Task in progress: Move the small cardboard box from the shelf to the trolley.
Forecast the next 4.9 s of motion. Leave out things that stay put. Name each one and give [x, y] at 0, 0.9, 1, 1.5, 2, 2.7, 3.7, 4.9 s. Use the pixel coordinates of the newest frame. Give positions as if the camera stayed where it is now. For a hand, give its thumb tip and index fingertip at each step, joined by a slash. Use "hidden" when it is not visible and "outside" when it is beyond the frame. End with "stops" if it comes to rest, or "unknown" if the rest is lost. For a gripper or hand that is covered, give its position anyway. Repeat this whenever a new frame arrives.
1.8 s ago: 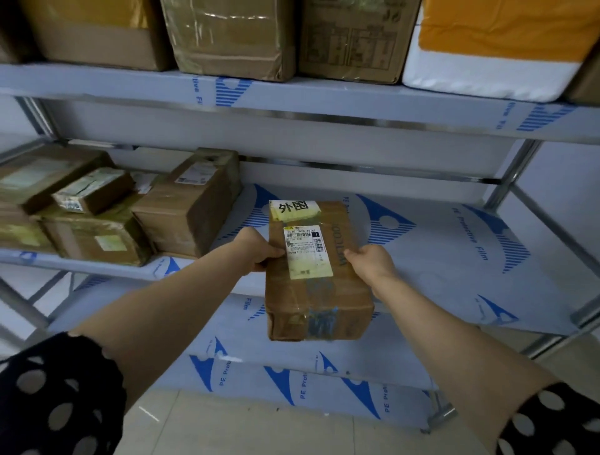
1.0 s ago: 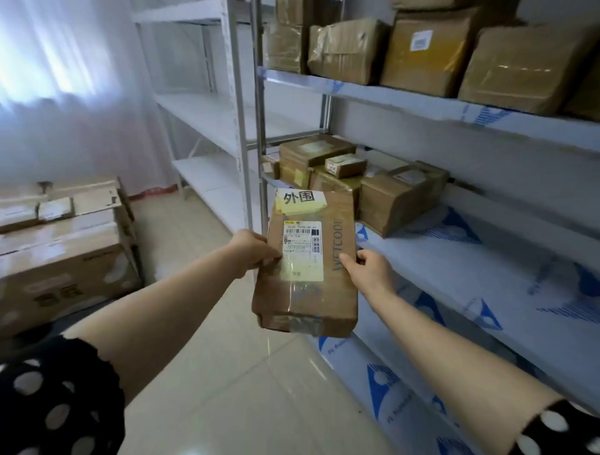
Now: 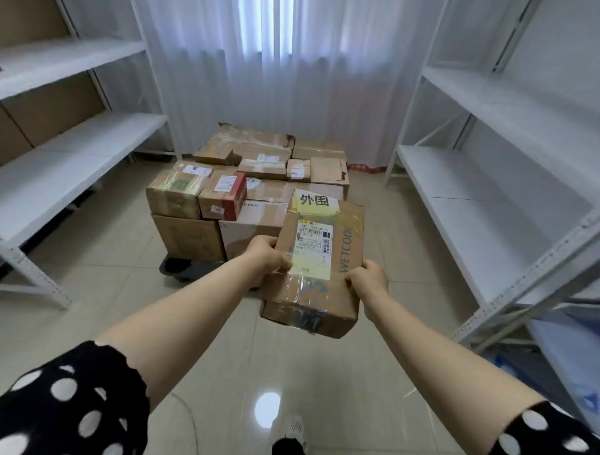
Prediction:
brown WETCODE box with yellow note: [317, 263] [254, 177] [256, 178] [259, 185] [258, 187] [258, 188] [279, 189] [270, 194]
left hand: [292, 265]/[287, 246] [244, 181]/[242, 171] [245, 183]/[244, 173] [248, 197]/[250, 187] [247, 207]/[251, 191] [243, 204]/[250, 192] [269, 193]/[277, 188] [245, 202]/[255, 189]
right hand: [351, 277]/[343, 266] [268, 186]/[270, 179] [269, 188]/[271, 180] [271, 195]/[272, 188] [268, 199]/[270, 197] [267, 198]/[271, 197] [288, 196]/[304, 190] [283, 200]/[297, 193]

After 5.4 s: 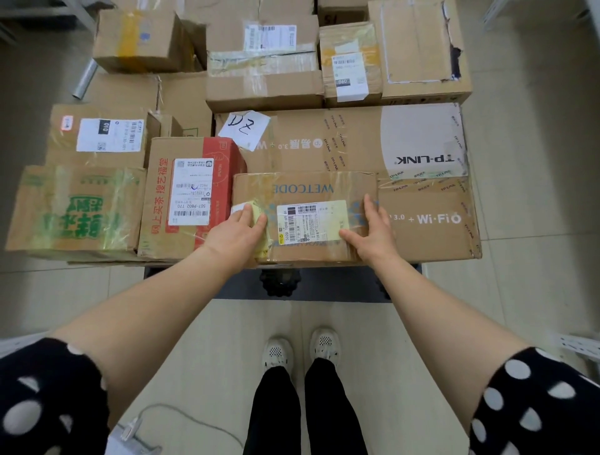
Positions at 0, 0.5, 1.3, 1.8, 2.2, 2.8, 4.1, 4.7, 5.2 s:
left hand: [251, 249]/[264, 205] [332, 268]/[349, 199] unknown
right hand: [341, 228]/[369, 193] [401, 259]/[438, 211] unknown

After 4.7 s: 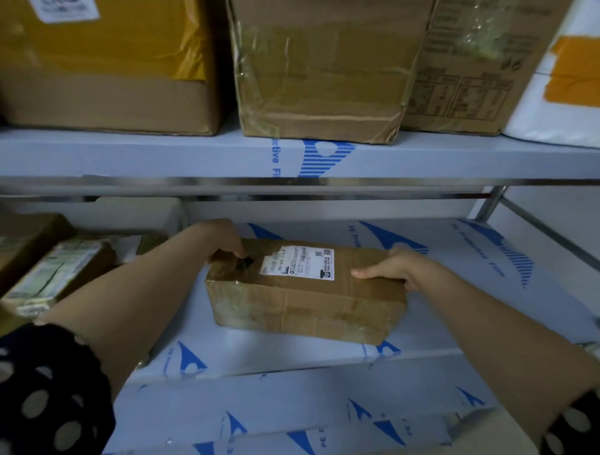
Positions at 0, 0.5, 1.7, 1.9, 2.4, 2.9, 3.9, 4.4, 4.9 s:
long brown box with white label: [307, 289] [262, 378] hidden hidden hidden hidden hidden hidden hidden
left hand: [243, 261]/[232, 247] [122, 406]/[92, 394] unknown
right hand: [344, 280]/[372, 267] [329, 365]/[344, 312] unknown

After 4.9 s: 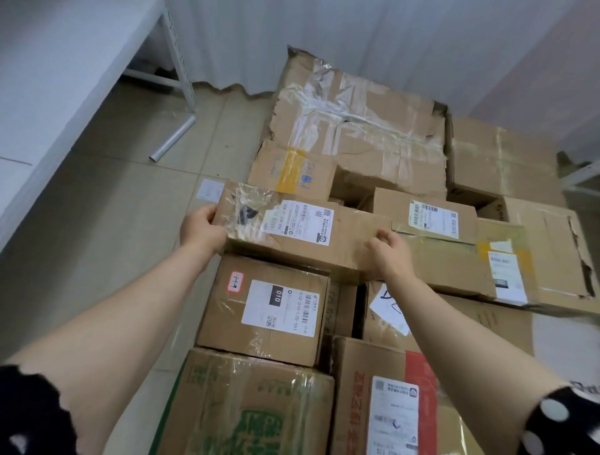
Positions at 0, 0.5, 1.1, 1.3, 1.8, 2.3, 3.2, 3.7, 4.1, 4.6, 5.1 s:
left hand: [223, 235]/[232, 212] [224, 230]/[222, 207] [364, 295]/[363, 236] [573, 446]/[572, 344] unknown
right hand: [369, 241]/[378, 230] [368, 240]/[379, 229] [434, 328]/[460, 278] outside unknown

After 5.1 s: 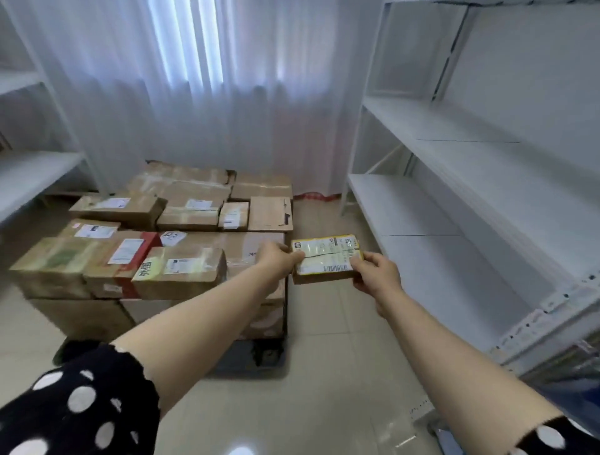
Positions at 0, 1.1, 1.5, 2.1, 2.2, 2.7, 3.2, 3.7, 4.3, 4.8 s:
small yellow-taped box with white label: [326, 258] [259, 191] [291, 172] [281, 161] [275, 160] [247, 162] [227, 175] [202, 183] [191, 190] [180, 192]
left hand: [304, 254]/[296, 255] [246, 190]/[242, 190] [280, 175]/[277, 174] [270, 167]/[268, 169] [265, 166]/[262, 169] [226, 172]/[224, 174] [215, 184]/[211, 187] [208, 199]/[184, 200] [206, 205]/[185, 206] [205, 206]/[177, 200]
right hand: [352, 259]/[353, 255] [270, 196]/[277, 188] [300, 176]/[300, 170] [288, 164]/[287, 161] [284, 161]/[280, 160] [248, 167]/[250, 167] [231, 178]/[232, 178] [207, 189]/[208, 188] [196, 196]/[196, 193] [183, 192]/[185, 191]

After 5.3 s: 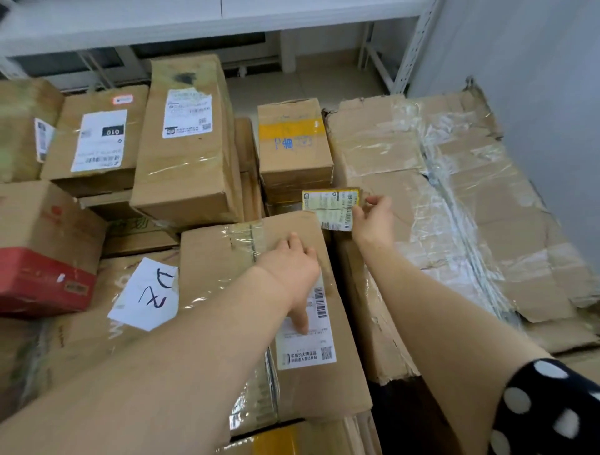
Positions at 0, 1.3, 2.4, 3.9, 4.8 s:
small yellow-taped box with white label: [331, 209] [318, 198] hidden hidden hidden
left hand: [304, 330]/[309, 246] [359, 398]/[364, 288] unknown
right hand: [357, 205]/[367, 200] [413, 350]/[424, 283] unknown

